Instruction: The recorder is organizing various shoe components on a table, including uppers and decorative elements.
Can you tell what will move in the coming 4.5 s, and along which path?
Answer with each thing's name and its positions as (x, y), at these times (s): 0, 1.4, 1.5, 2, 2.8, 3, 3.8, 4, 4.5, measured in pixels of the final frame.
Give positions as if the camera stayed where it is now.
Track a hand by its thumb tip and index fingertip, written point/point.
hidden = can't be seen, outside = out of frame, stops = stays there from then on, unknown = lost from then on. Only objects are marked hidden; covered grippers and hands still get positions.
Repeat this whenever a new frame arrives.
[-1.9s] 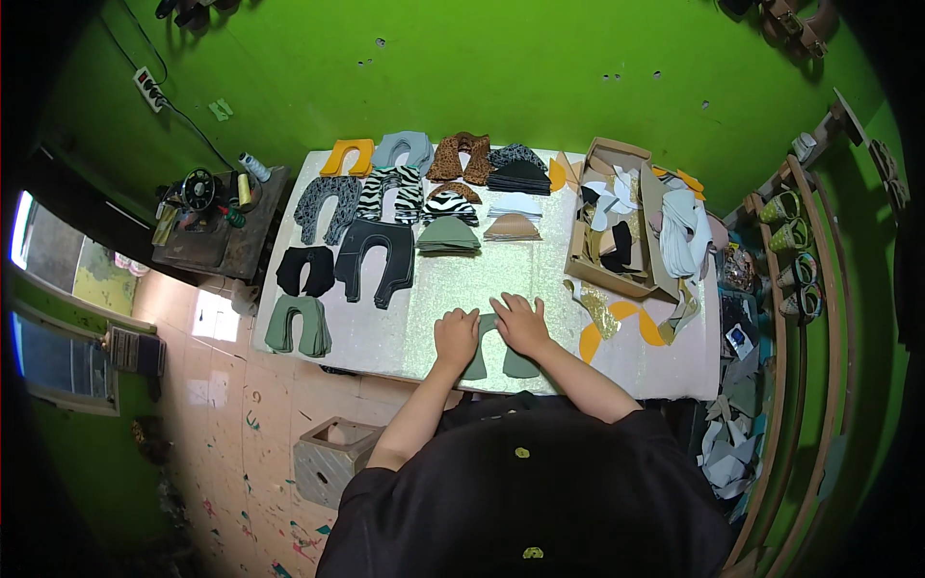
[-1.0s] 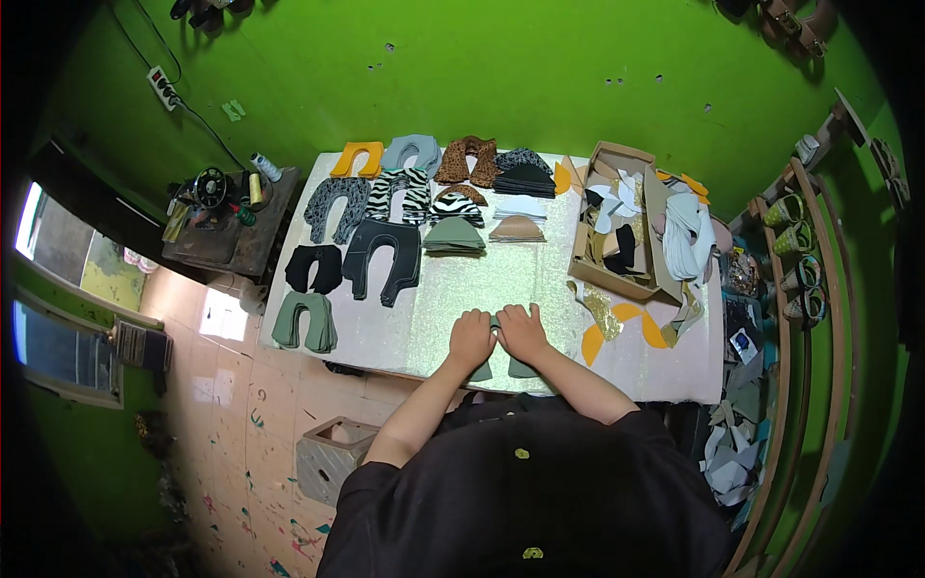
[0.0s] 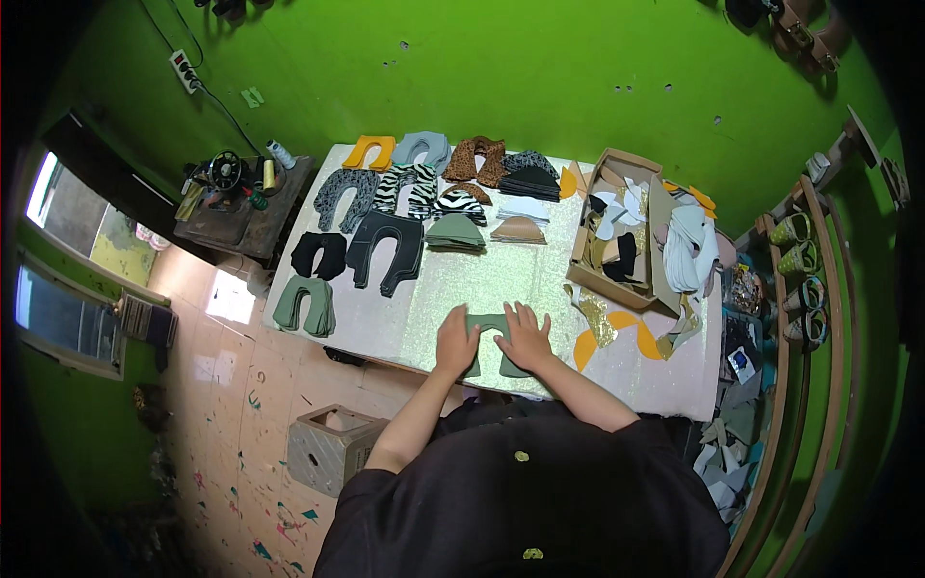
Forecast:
green U-shaped shoe uppers: (488, 325) (438, 341) (431, 341) (321, 313) (318, 294) (309, 290) stops
left hand: (476, 329)/(463, 309) (430, 356)/(409, 346) (422, 356)/(402, 345) (312, 328)/(297, 312) (310, 308)/(298, 288) (311, 308)/(299, 282) (308, 305)/(300, 283) (294, 291)/(282, 270) (371, 287)/(365, 260)
right hand: (499, 340)/(506, 310) (457, 353)/(460, 334) (450, 352)/(453, 334) (346, 327)/(351, 320) (340, 314)/(352, 300) (334, 315)/(322, 297) (328, 316)/(328, 291) (348, 310)/(349, 286) (475, 322)/(481, 305)

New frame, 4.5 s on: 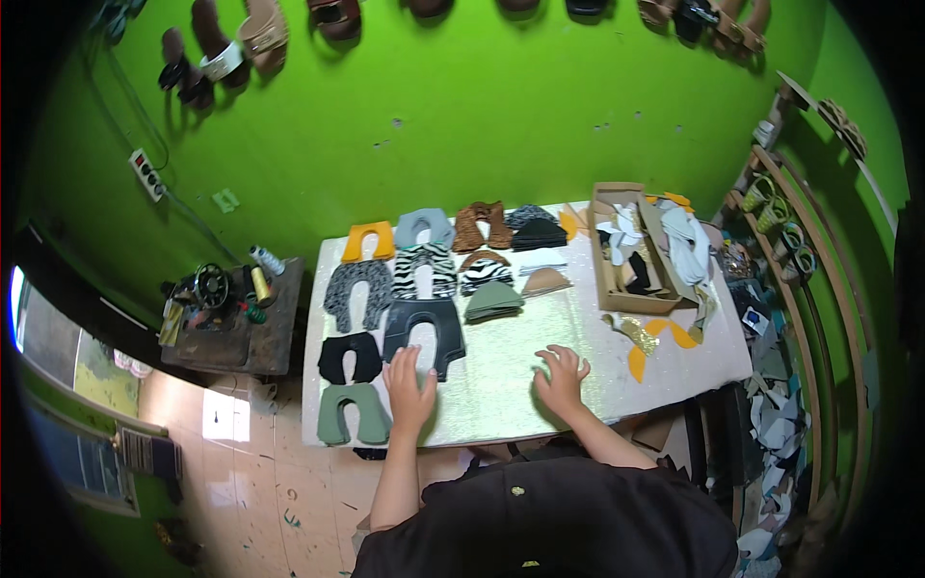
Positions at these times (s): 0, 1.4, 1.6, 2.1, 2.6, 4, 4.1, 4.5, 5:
black U-shaped shoe upper: (636, 275) (630, 286) (644, 268) (600, 337) (602, 346) (345, 344) (348, 347) (361, 347) (350, 350)
left hand: (430, 375)/(416, 350) (606, 337)/(610, 305) (613, 335)/(608, 301) (608, 340)/(602, 322) (597, 346)/(595, 343) (320, 350)/(316, 348) (322, 348)/(319, 345) (341, 350)/(337, 347) (331, 347)/(316, 335)
right hand: (537, 377)/(537, 360) (633, 278)/(632, 276) (648, 271)/(646, 268) (616, 344)/(616, 338) (607, 355)/(606, 350) (372, 347)/(373, 344) (372, 348)/(373, 343) (380, 345)/(383, 338) (373, 362)/(360, 345)

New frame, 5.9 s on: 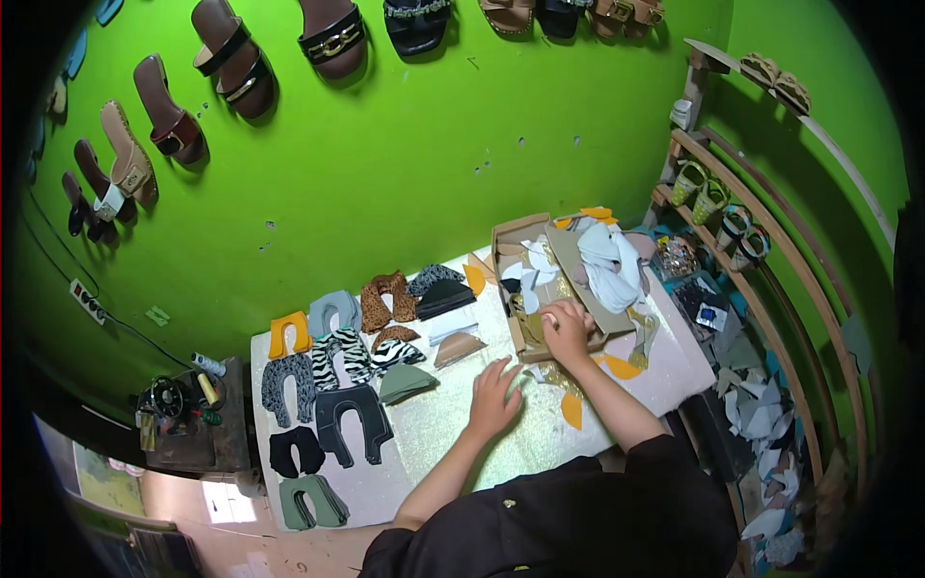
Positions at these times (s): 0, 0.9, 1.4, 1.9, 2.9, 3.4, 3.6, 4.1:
black U-shaped shoe upper: (510, 286) (550, 299) (511, 383) (481, 450) (334, 478) (275, 455) (269, 450) (296, 441)
left hand: (518, 393)/(518, 369) (518, 387)/(499, 362) (476, 400)/(474, 396) (463, 439)/(468, 412) (322, 473)/(317, 475) (269, 470)/(271, 470) (251, 457)/(251, 454) (282, 441)/(279, 441)
right hand: (544, 322)/(541, 317) (550, 285)/(541, 273) (537, 358)/(528, 344) (508, 438)/(495, 451) (320, 481)/(314, 464) (275, 425)/(275, 423) (282, 424)/(283, 422) (317, 432)/(320, 428)

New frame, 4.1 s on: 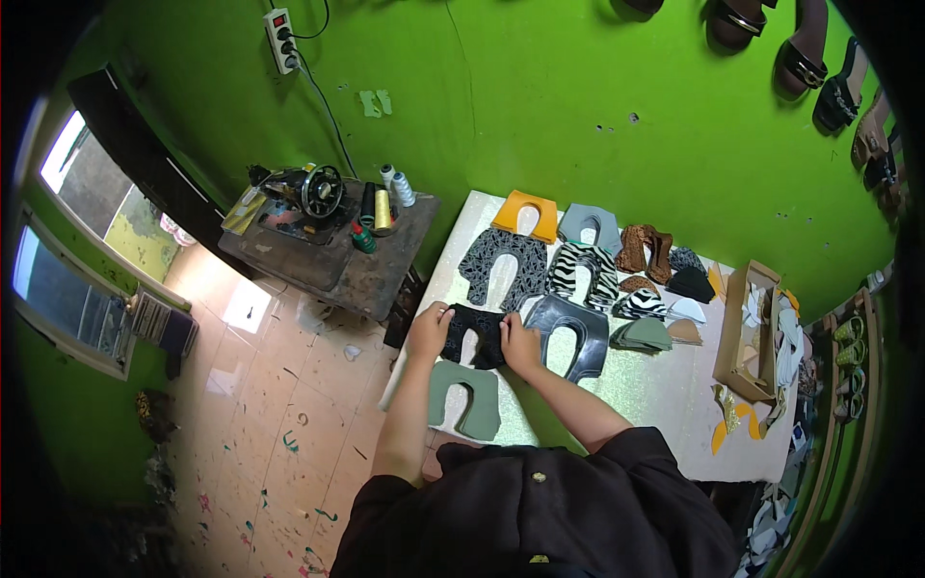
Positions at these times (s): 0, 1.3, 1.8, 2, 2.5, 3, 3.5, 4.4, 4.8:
yellow half-moon piece: (718, 436) (718, 436) (718, 436) (718, 436) (718, 436) (718, 436) (717, 441) (682, 420) (678, 420)
yellow half-moon piece: (743, 410) (743, 410) (743, 410) (743, 410) (743, 410) (743, 410) (743, 410) (723, 409) (743, 408)
left hand: (451, 314)/(444, 311) (490, 360)/(490, 343) (487, 347)/(465, 312) (483, 345)/(461, 309) (588, 380)/(583, 349) (665, 427)/(666, 418) (669, 430)/(670, 421) (660, 424)/(657, 418) (655, 426)/(657, 408)
right hand: (501, 326)/(507, 323) (506, 340)/(503, 332) (488, 356)/(496, 321) (486, 351)/(491, 314) (623, 396)/(630, 378) (705, 443)/(703, 430) (711, 434)/(709, 427) (722, 420)/(730, 401) (744, 416)/(747, 413)

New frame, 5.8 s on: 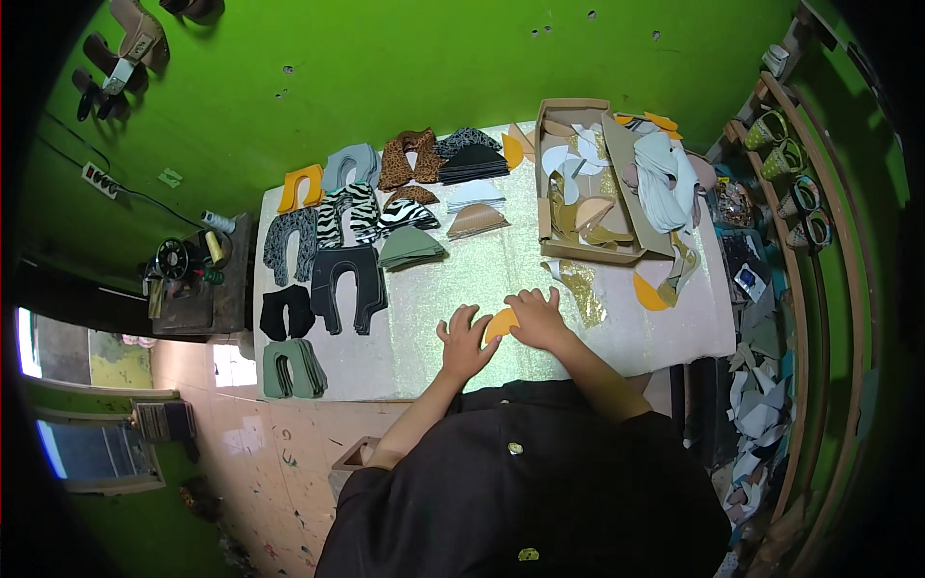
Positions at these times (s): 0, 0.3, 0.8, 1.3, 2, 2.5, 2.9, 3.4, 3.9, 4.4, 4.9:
yellow half-moon piece: (500, 324) (506, 323) (513, 320) (519, 319) hidden hidden hidden hidden hidden hidden hidden
yellow half-moon piece: (647, 293) (647, 293) (640, 289) (581, 292) (508, 319) (515, 319) (517, 320) (515, 320) (517, 320) hidden hidden
yellow half-moon piece: hidden hidden hidden hidden hidden hidden hidden hidden (632, 246) (520, 314) (513, 319)
left hand: (500, 341)/(489, 318) (498, 340)/(491, 320) (498, 338)/(491, 317) (520, 326)/(512, 300) (500, 331)/(491, 316) (505, 337)/(497, 314) (507, 337)/(500, 314) (507, 336)/(499, 314) (512, 330)/(495, 292) (509, 321)/(509, 312) (497, 327)/(490, 323)
right hand: (514, 326)/(509, 309) (519, 333)/(520, 311) (640, 301)/(648, 285) (583, 289)/(583, 282) (531, 329)/(536, 328) (533, 329)/(537, 314) (677, 238)/(681, 231) (672, 236)/(673, 237) (637, 265)/(635, 258) (530, 318)/(530, 305) (530, 321)/(538, 324)

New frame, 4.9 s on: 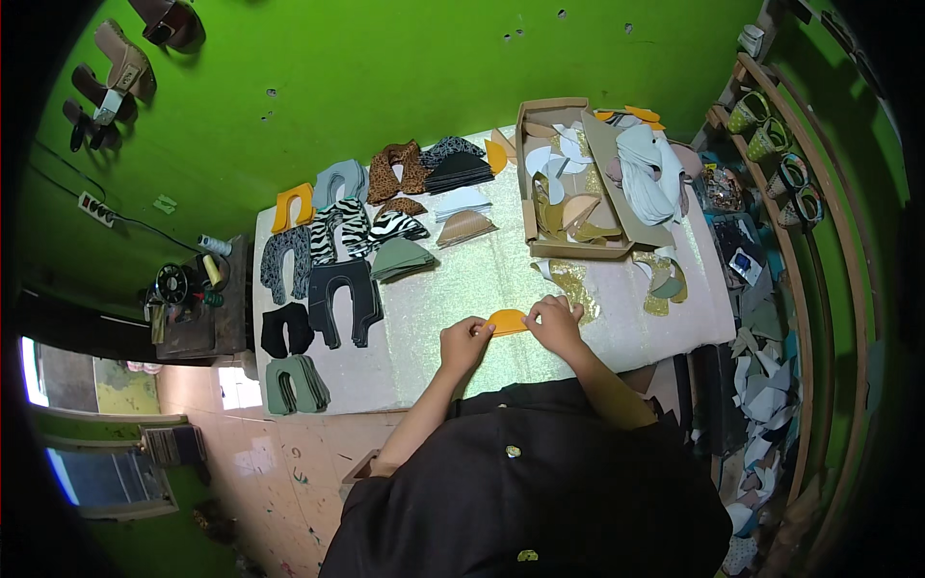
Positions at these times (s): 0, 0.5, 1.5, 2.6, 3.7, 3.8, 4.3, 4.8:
yellow half-moon piece: (507, 321) (506, 322) (484, 312) (473, 314) stops
yellow half-moon piece: (496, 156) (496, 156) (496, 156) (510, 157) (490, 285) (504, 294) (506, 302) (472, 301)
tan half-moon piece: (506, 146) (506, 146) (506, 146) (513, 145) (488, 277) (504, 286) (506, 290) (496, 287)
left hand: (492, 330)/(486, 326) (499, 336)/(488, 322) (470, 332)/(480, 318) (457, 324)/(450, 307) (466, 316)/(457, 295) (467, 317)/(459, 299) (468, 327)/(457, 308) (449, 308)/(451, 307)
right hand: (525, 322)/(533, 325) (521, 327)/(527, 307) (501, 326)/(507, 307) (505, 168)/(526, 145) (491, 291)/(490, 273) (505, 303)/(505, 286) (513, 304)/(518, 299) (486, 313)/(494, 307)

